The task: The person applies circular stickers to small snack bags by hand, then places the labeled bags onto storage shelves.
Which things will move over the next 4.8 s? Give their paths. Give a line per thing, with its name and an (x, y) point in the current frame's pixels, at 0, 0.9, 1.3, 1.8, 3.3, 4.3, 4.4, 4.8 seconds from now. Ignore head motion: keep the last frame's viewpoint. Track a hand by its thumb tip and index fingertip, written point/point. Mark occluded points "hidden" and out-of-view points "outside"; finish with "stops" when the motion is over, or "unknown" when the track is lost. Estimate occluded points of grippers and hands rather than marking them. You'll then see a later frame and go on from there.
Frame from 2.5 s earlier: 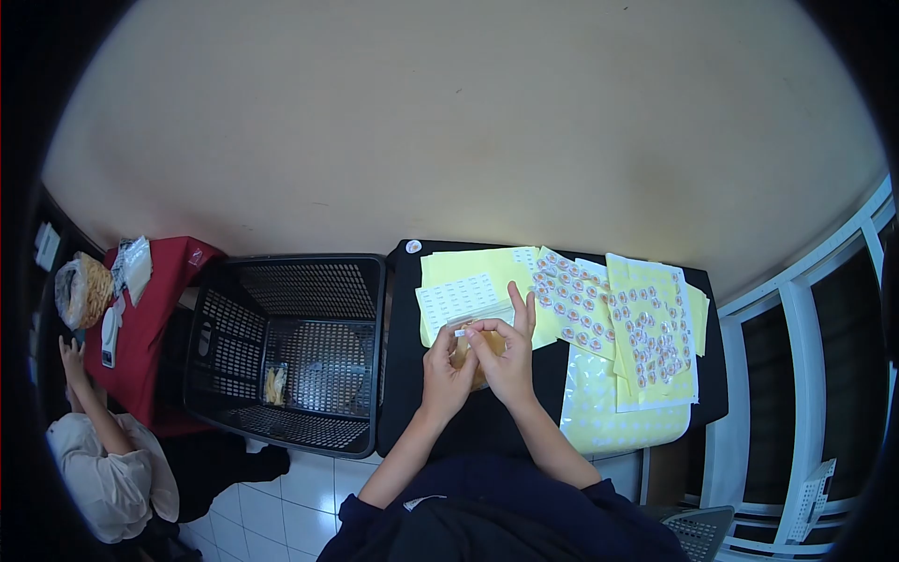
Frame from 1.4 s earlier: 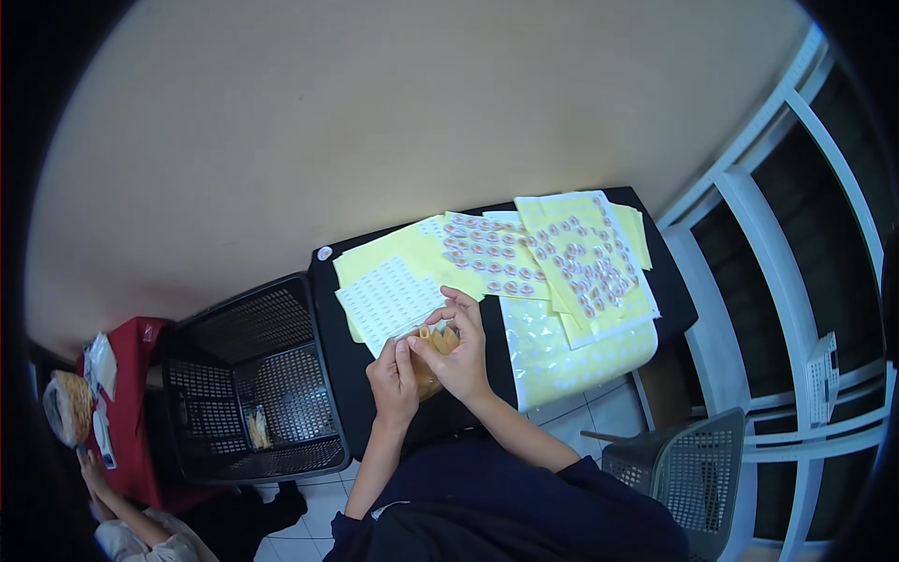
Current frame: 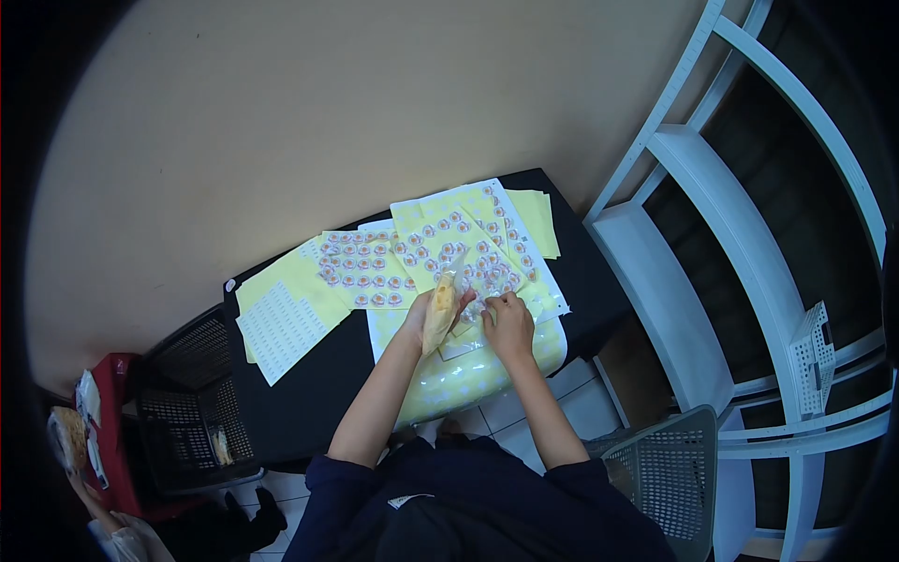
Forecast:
clear bag of yellow snacks: (441, 308) (448, 323) (356, 340) (258, 378) (248, 387) (246, 388) stops
round pink logo sticker: hidden (491, 302) (375, 350) (264, 384) (253, 397) (249, 396) stops
left hand: (439, 280)/(462, 285) (431, 285)/(452, 285) (315, 305)/(333, 298) (269, 397)/(251, 352) (254, 402)/(243, 367) (251, 399)/(240, 367) (251, 400)/(238, 366) (238, 383)/(240, 362)
right hand: (487, 313)/(491, 303) (492, 301)/(493, 301) (377, 354)/(374, 353) (266, 377)/(270, 371) (247, 383)/(259, 331) (247, 386)/(255, 336) (249, 387)/(257, 338) (243, 395)/(245, 338)

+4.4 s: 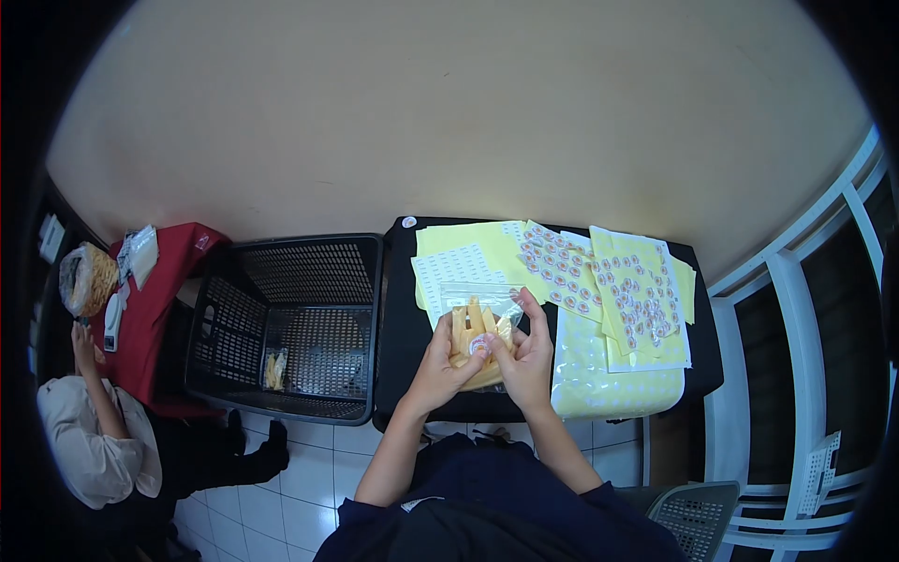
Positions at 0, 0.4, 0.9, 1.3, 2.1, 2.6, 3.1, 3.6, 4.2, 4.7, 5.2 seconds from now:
clear bag of yellow snacks: (479, 334) (472, 332) (495, 333) (559, 375) (686, 529) (612, 532) hidden hidden hidden hidden hidden
round pink logo sticker: (479, 346) (472, 340) (494, 340) (557, 385) (684, 533) hidden hidden hidden hidden hidden hidden
left hand: (487, 349)/(467, 309) (468, 327)/(467, 306) (489, 325)/(495, 311) (549, 356)/(563, 347) (632, 451)/(629, 430) (604, 460)/(601, 449) (551, 468)/(546, 474) (355, 428)/(349, 420) (297, 344)/(298, 356) (310, 346)/(306, 372) (321, 325)/(304, 336)
right hand: (491, 336)/(522, 292) (481, 342)/(519, 287) (493, 347)/(543, 306) (563, 396)/(613, 369) (683, 536)/(688, 535) (618, 547)/(619, 551) (692, 467)/(697, 458) (436, 422)/(427, 399) (414, 387)/(406, 372) (406, 382)/(412, 367) (404, 382)/(407, 363)

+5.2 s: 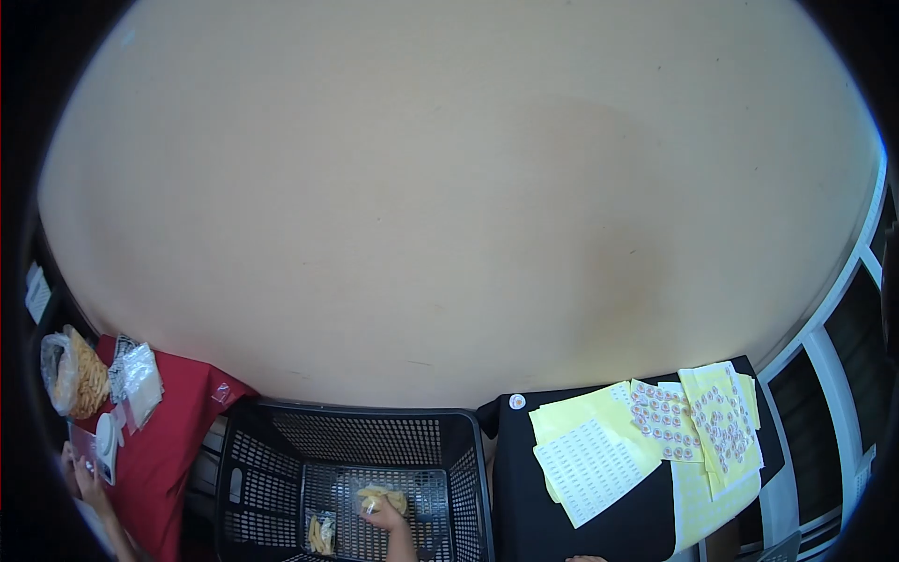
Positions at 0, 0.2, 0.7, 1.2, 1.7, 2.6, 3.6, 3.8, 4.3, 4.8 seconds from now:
clear bag of yellow snacks: (381, 500) (396, 488) (639, 522) (739, 521) (733, 525) (711, 524) (687, 495) (682, 505) (577, 538) (590, 492)
left hand: (382, 495)/(361, 507) (400, 492)/(373, 493) (654, 536)/(631, 509) (747, 508)/(745, 496) (744, 506)/(742, 492) (721, 502)/(711, 493) (679, 474)/(649, 439) (670, 490)/(636, 454) (548, 533)/(584, 515) (579, 483)/(593, 473)
right hand: outside outside/(576, 560) (700, 491)/(703, 450) (766, 490)/(765, 483) (751, 501)/(755, 493) (730, 501)/(731, 494) (721, 456)/(709, 455) (712, 466)/(692, 472) (640, 470)/(636, 454) (624, 451)/(630, 431)

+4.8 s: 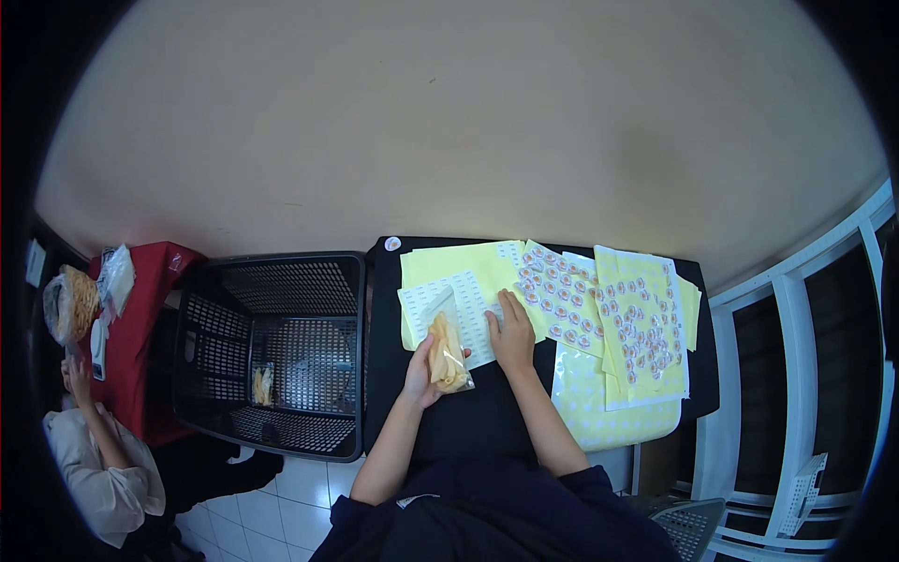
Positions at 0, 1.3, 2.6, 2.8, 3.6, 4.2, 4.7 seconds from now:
clear bag of yellow snacks: (445, 348) (447, 347) (471, 349) (472, 351) (500, 373) (570, 407) (528, 394)
small white label: hidden hidden (447, 342) (446, 342) (480, 364) (554, 386) (509, 364)
left hand: (426, 333)/(452, 328) (429, 334)/(453, 326) (473, 358)/(456, 325) (479, 359)/(457, 322) (498, 389)/(484, 350) (568, 407)/(558, 370) (513, 380)/(526, 367)
right hand: (492, 314)/(504, 293) (496, 311)/(504, 304) (454, 344)/(458, 337) (453, 346)/(459, 338) (481, 371)/(504, 355) (602, 385)/(612, 381) (667, 368)/(669, 359)

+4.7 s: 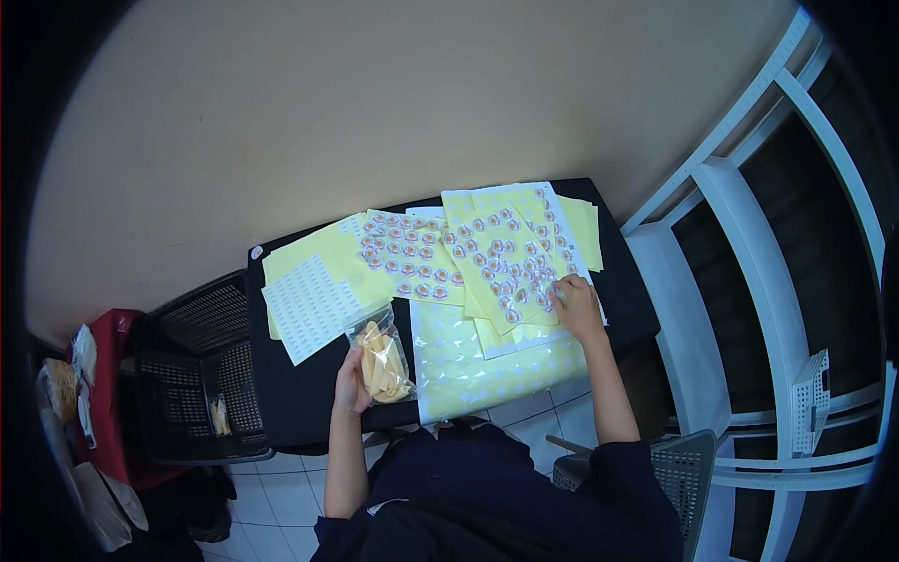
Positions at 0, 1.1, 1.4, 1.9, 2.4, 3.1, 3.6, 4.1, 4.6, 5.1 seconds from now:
clear bag of yellow snacks: (381, 357) (370, 355) (343, 388) (304, 413) (294, 408) (266, 333) (268, 319) (266, 325) (270, 326) (278, 327)
round pink logo sticker: hidden (466, 300) (327, 384) (298, 403) (290, 397) (267, 334) (271, 329) (270, 333) (273, 338) (279, 334)
left hand: (356, 345)/(375, 331) (358, 362)/(350, 332) (323, 372)/(335, 345) (292, 380)/(313, 365) (289, 383)/(308, 359) (271, 335)/(267, 306) (267, 331)/(257, 304) (266, 329)/(262, 308) stops
right hand: (555, 296)/(556, 286) (484, 296)/(486, 290) (337, 373)/(304, 346) (299, 387)/(268, 365) (289, 380)/(256, 357) (272, 332)/(264, 300) (269, 327)/(294, 286) (265, 331)/(287, 284) (263, 329)/(290, 274) (276, 344)/(292, 277)

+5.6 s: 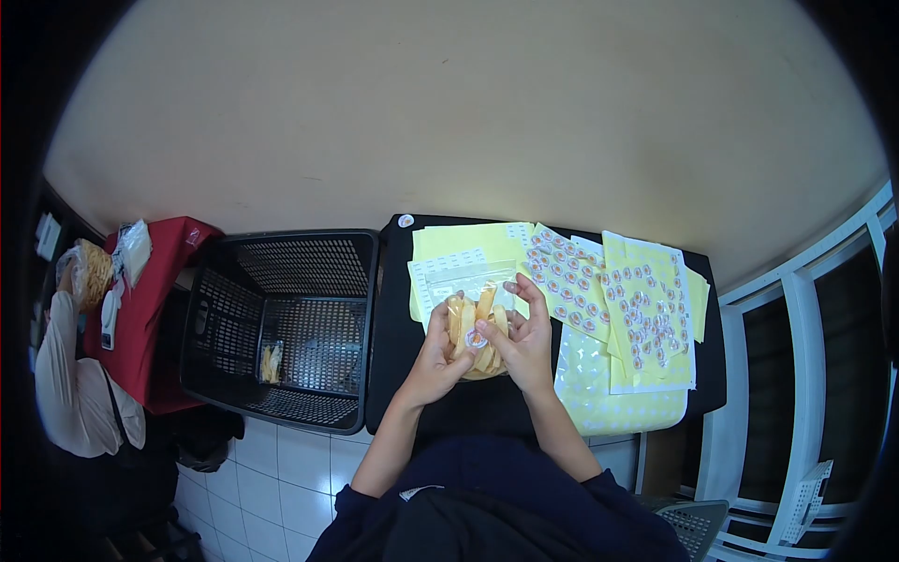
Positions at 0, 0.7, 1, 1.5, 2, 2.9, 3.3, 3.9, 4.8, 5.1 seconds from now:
clear bag of yellow snacks: (476, 325) (473, 339) (478, 358) (558, 427) (667, 558) hidden hidden hidden hidden hidden
clear bag of yellow snacks: (271, 362) (271, 362) (271, 362) (271, 362) (271, 362) (271, 362) (271, 362) (271, 362) (294, 351) (302, 313)
round pink logo sticker: (476, 339) (470, 348) (474, 368) (554, 435) (663, 560) hidden hidden hidden hidden hidden
left hand: (476, 349)/(458, 295) (458, 338)/(464, 309) (468, 357)/(475, 330) (548, 415)/(562, 394) (601, 479)/(605, 471) (528, 529)/(522, 510) (411, 504)/(398, 483) (263, 352)/(248, 347) (286, 349)/(280, 333) (292, 318)/(281, 296)
right hand: (481, 323)/(517, 276) (477, 360)/(522, 306) (479, 378)/(533, 337) (559, 458)/(581, 428) outside (680, 513)/(692, 511) (466, 441)/(460, 426) (395, 426)/(402, 405) (394, 409)/(412, 394) (410, 392)/(410, 380)

